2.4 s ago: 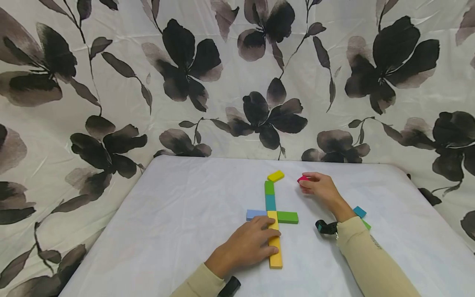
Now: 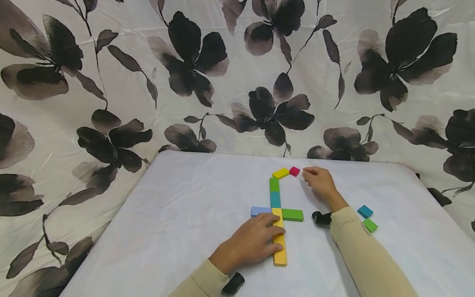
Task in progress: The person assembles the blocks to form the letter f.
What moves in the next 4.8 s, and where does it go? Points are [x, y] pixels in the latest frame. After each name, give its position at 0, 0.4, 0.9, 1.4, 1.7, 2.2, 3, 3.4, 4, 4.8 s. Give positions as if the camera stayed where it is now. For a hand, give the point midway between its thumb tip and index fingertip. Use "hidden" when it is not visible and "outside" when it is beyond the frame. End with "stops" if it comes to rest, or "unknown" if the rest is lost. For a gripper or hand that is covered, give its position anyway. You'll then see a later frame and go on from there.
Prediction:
small green square block: [370, 225] [370, 225] [370, 225] [370, 225] [370, 225] [370, 225] [368, 224] [369, 220] [357, 207] [332, 191]
right hand: [296, 171] [306, 175] [320, 184] [345, 195] [355, 200] [360, 211] [354, 218] [354, 214] [345, 199] [320, 187]

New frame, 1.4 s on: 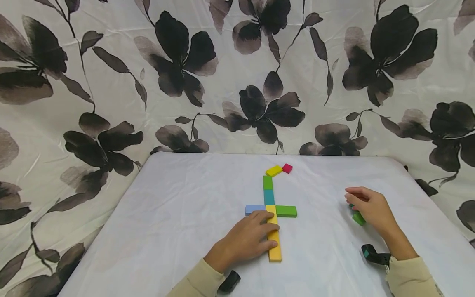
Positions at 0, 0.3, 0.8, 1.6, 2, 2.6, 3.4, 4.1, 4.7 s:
small green square block: [358, 218] [358, 218] [358, 218] [358, 217] [359, 214] [347, 201] [323, 186] [304, 178] [296, 175]
right hand: [336, 190] [346, 195] [351, 205] [345, 212] [346, 209] [336, 194] [311, 183] [294, 176] [287, 174]

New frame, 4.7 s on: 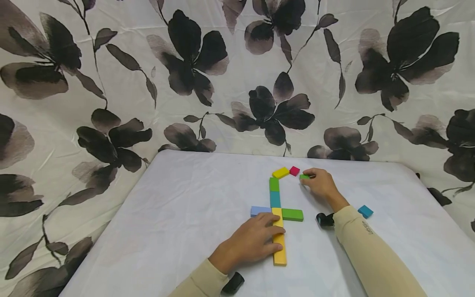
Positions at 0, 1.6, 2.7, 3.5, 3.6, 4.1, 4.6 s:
right hand: [294, 176] [308, 178] [341, 188] [358, 194] [358, 195] [359, 200] [356, 204]

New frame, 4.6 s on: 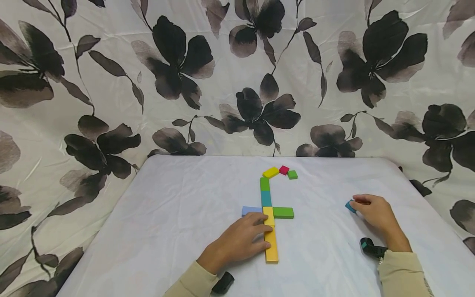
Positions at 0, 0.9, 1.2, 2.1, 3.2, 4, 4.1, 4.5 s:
small teal-blue square block: [351, 206] [350, 205] [349, 203] [340, 196] [324, 194] [313, 190] [311, 187] [306, 182]
right hand: [343, 199] [340, 200] [336, 198] [328, 193] [313, 191] [301, 188] [300, 186] [295, 182]

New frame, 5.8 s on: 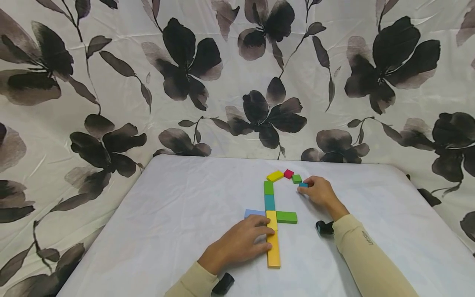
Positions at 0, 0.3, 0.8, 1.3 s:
left hand: [266, 238] [263, 236] [259, 233] [253, 229]

